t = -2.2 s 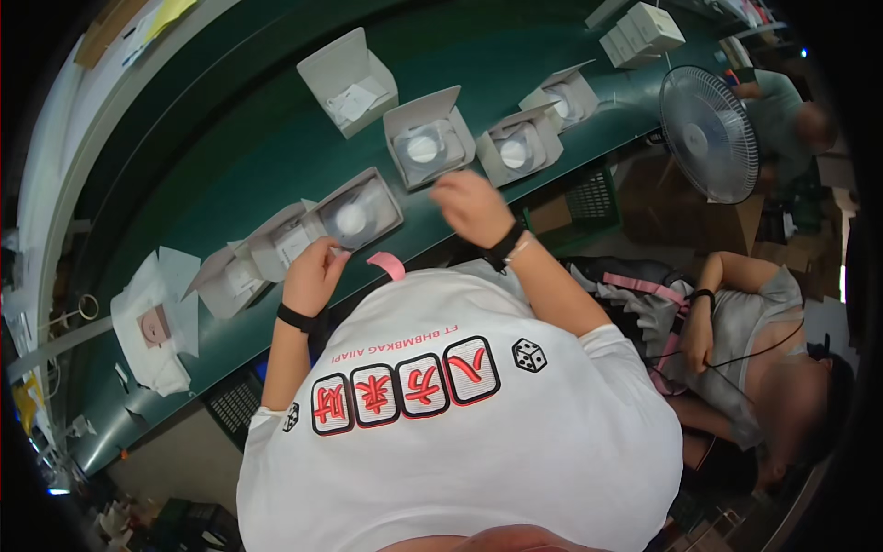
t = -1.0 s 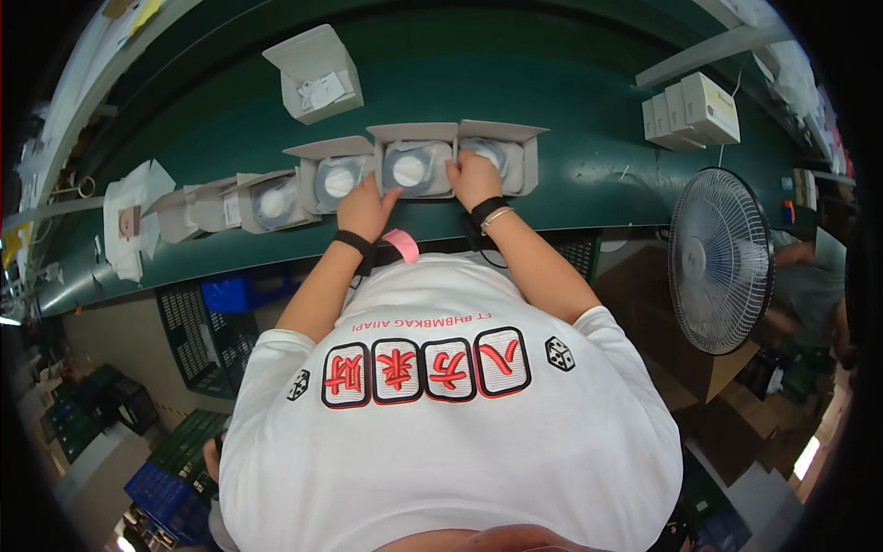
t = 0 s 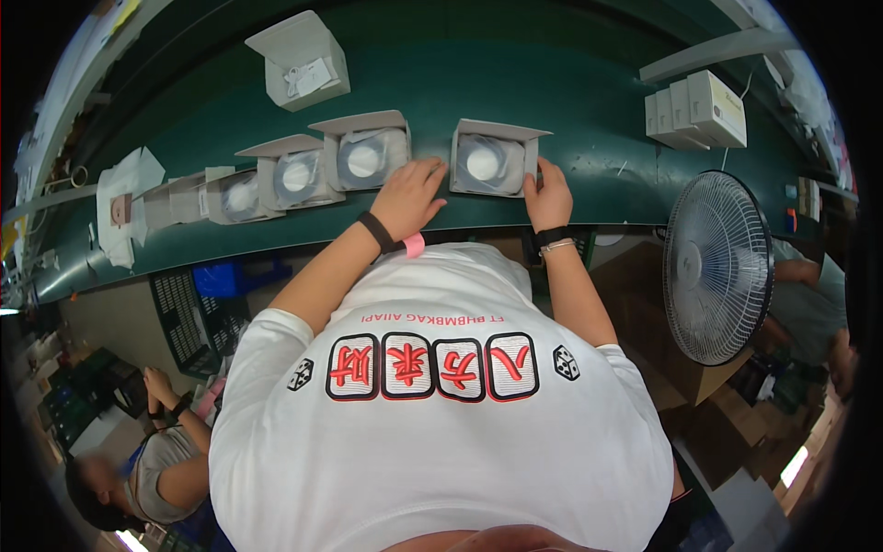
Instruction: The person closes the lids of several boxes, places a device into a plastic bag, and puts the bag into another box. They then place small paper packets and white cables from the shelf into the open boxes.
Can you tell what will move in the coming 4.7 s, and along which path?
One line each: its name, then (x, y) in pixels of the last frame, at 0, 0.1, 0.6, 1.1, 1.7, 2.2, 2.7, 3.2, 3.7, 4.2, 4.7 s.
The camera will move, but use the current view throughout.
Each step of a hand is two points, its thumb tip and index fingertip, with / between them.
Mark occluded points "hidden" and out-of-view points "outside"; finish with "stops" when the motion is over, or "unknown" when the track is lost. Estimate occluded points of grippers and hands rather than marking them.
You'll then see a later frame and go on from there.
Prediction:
white Blessed box with bagged device: (493, 159) (495, 159) (492, 168) (494, 168) (493, 173) (495, 175) (494, 177) (493, 177) (492, 177) (521, 170) (624, 160)
white Blessed box with bagged device: (368, 155) (368, 155) (368, 155) (368, 155) (368, 155) (368, 155) (368, 155) (368, 155) (368, 155) (384, 151) (387, 146)
left hand: (438, 203)/(444, 165) (452, 209)/(462, 170) (467, 205)/(498, 176) (465, 203)/(504, 179) (435, 220)/(453, 192) (464, 201)/(483, 173) (465, 202)/(481, 173) (468, 205)/(481, 175) (458, 208)/(479, 177) (390, 189)/(388, 169) (360, 186)/(345, 164)
right hand: (527, 177)/(538, 162) (523, 181)/(531, 163) (514, 190)/(513, 172) (548, 136)/(532, 141) (513, 207)/(521, 184) (514, 216)/(525, 202) (512, 215)/(522, 208) (513, 215)/(522, 210) (519, 235)/(520, 213) (512, 201)/(509, 160) (438, 153)/(451, 129)

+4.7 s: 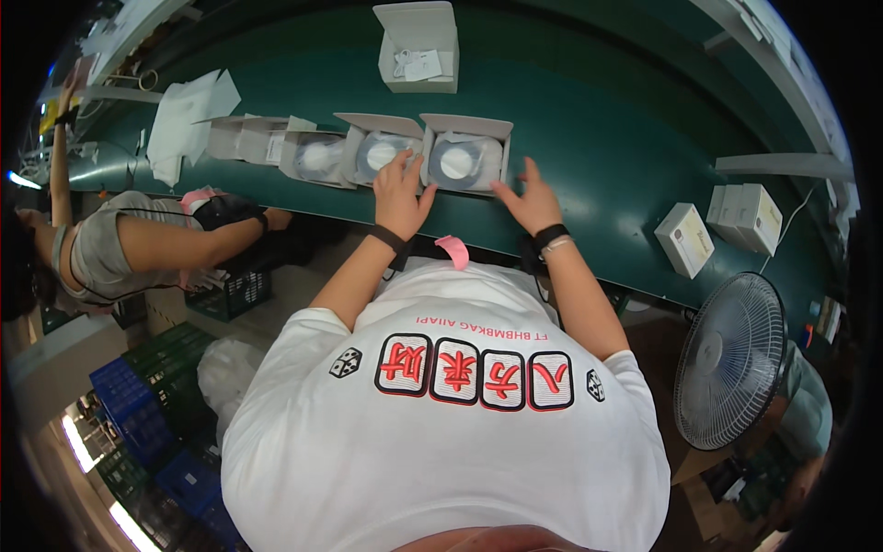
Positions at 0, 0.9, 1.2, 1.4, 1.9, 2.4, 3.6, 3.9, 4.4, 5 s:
white Blessed box with bagged device: (465, 156) (508, 192) (508, 188) (518, 178) (514, 175) (517, 178) (503, 198) (491, 187) (495, 191) (497, 193)
left hand: (431, 186)/(423, 161) (480, 231)/(507, 200) (491, 225)/(520, 192) (495, 217)/(520, 191) (501, 216)/(524, 197) (488, 226)/(517, 200) (464, 229)/(479, 193) (460, 221)/(479, 190) (468, 221)/(485, 197) (476, 222)/(489, 190)
right hand: (513, 179)/(530, 160) (544, 210)/(551, 193) (552, 183)/(549, 182) (549, 162)/(552, 182) (522, 199)/(523, 173) (578, 167)/(561, 167) (525, 232)/(525, 212) (515, 226)/(519, 208) (515, 230)/(524, 217) (516, 232)/(524, 218)

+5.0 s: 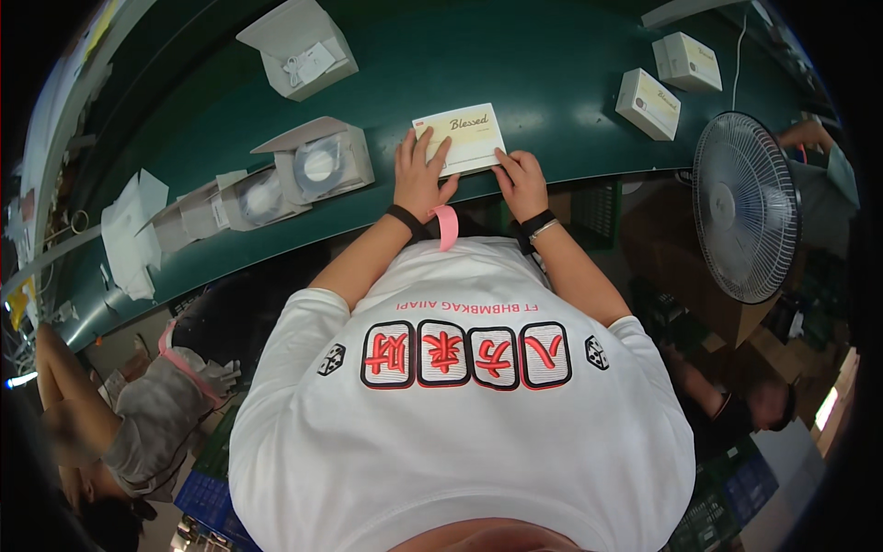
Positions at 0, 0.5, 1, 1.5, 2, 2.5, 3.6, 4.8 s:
white Blessed box with bagged device: (459, 139) (459, 140) (456, 142) (458, 143) (457, 145) (458, 144) (457, 147) (661, 114)
left hand: (453, 177)/(450, 141) (461, 175)/(463, 140) (456, 182)/(453, 139) (435, 184)/(443, 151) (437, 189)/(446, 153) (435, 193)/(443, 153) (434, 180)/(421, 149) (355, 61)/(322, 56)
right hand: (497, 168)/(498, 151) (500, 169)/(500, 156) (497, 173)/(490, 152) (490, 174)/(477, 149) (489, 179)/(474, 150) (483, 188)/(458, 156) (482, 158)/(489, 141) (559, 132)/(566, 112)

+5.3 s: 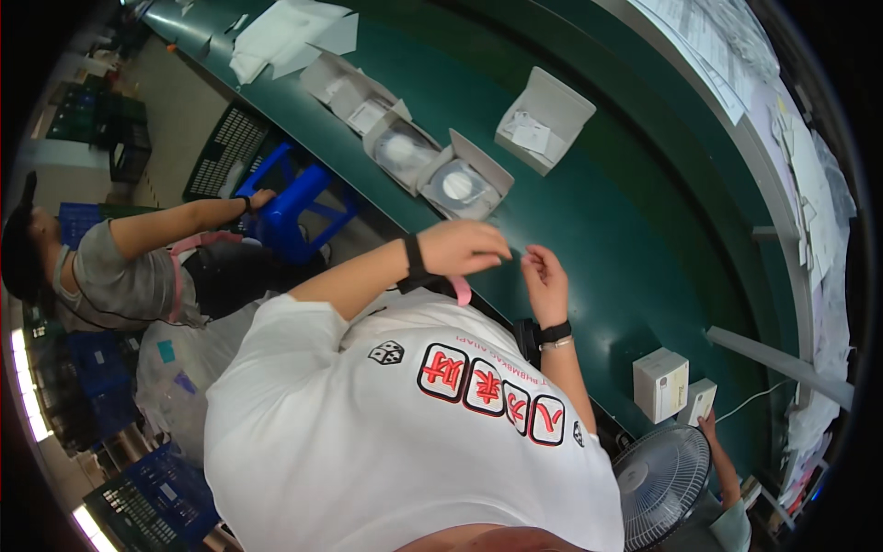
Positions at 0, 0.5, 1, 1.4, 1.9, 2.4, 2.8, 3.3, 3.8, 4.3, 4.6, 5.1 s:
white Blessed box with bagged device: (464, 184) (478, 196) (582, 303) (596, 326) (581, 283) (567, 264) (566, 286) (557, 289) (558, 284) stops
white Blessed box with bagged device: (403, 150) (407, 159) (517, 255) (541, 279) (524, 238) (508, 220) stops
open white box with paper packets and cable: (537, 128) (537, 128) (537, 128) (517, 136) (430, 152) (419, 147) stops
left hand: (494, 257)/(505, 247) (373, 160)/(377, 147) (489, 179)/(502, 161) (500, 176)/(504, 167) (427, 189)/(427, 177) (513, 275)/(527, 263) (525, 289)/(544, 271) (515, 307)/(546, 293) (525, 295)/(550, 292) (521, 295)/(556, 298) (533, 299)/(551, 299) (545, 298)/(560, 285)
right hand: (524, 261)/(528, 248) (427, 171)/(446, 178) (549, 275)/(553, 282) (571, 304)/(571, 305) (551, 258)/(553, 268) (587, 296)/(596, 292) (578, 317)/(592, 304) (555, 316)/(573, 299) (561, 310)/(591, 298) (569, 303)/(600, 298) (617, 297)/(600, 293) (558, 319)/(573, 305)

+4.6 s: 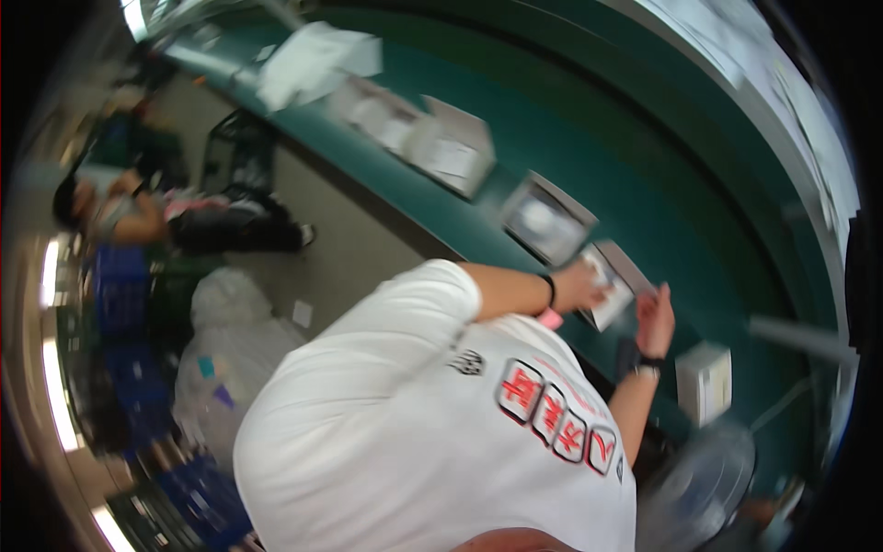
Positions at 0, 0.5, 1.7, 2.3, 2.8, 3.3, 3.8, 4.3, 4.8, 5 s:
white Blessed box with bagged device: (608, 284) (600, 284) (602, 292) (601, 290) (601, 293) (601, 291) (599, 291) (602, 291) (678, 323) (676, 326)
left hand: (582, 303)/(601, 302) (594, 300)/(608, 285) unknown
right hand: (668, 291)/(650, 289) (609, 320)/(622, 304) (593, 327)/(611, 318) (588, 327)/(606, 319) (590, 328)/(604, 326) (588, 326)/(604, 325) (585, 336)/(600, 326) (567, 298)/(599, 275) (641, 318)/(662, 311) (576, 265)/(595, 251)

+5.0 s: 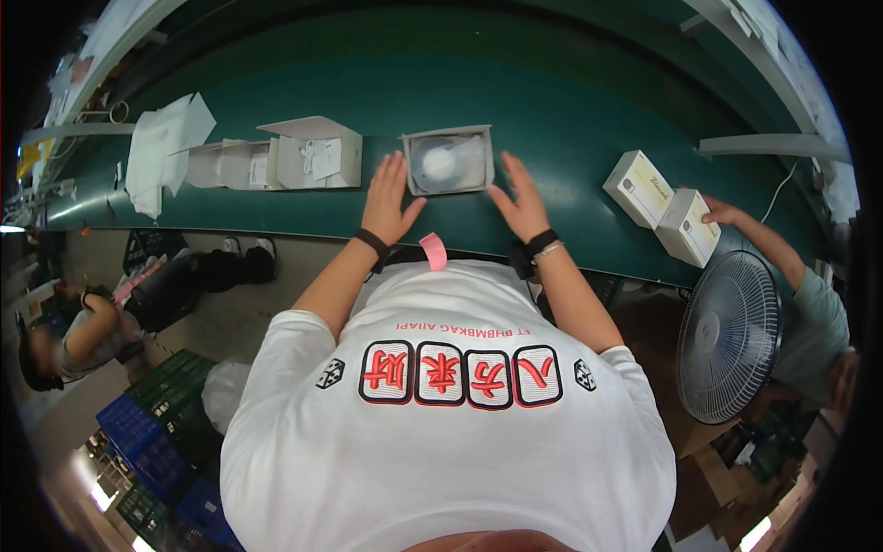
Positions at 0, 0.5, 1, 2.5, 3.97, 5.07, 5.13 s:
white Blessed box with bagged device: (448, 161) (457, 167) (462, 177) (461, 179) (466, 178) (475, 173) (508, 172)
left hand: (420, 198)/(404, 159) (424, 191)/(415, 162) (453, 211)/(456, 169) (399, 217)/(412, 194) (446, 204)/(459, 174) (457, 183)/(455, 152) (484, 178)/(484, 147)
right hand: (499, 186)/(512, 161) (481, 142)/(497, 117) (487, 168)/(495, 142) (481, 210)/(487, 188) (482, 215)/(494, 203) (501, 199)/(511, 187) (525, 201)/(538, 190)

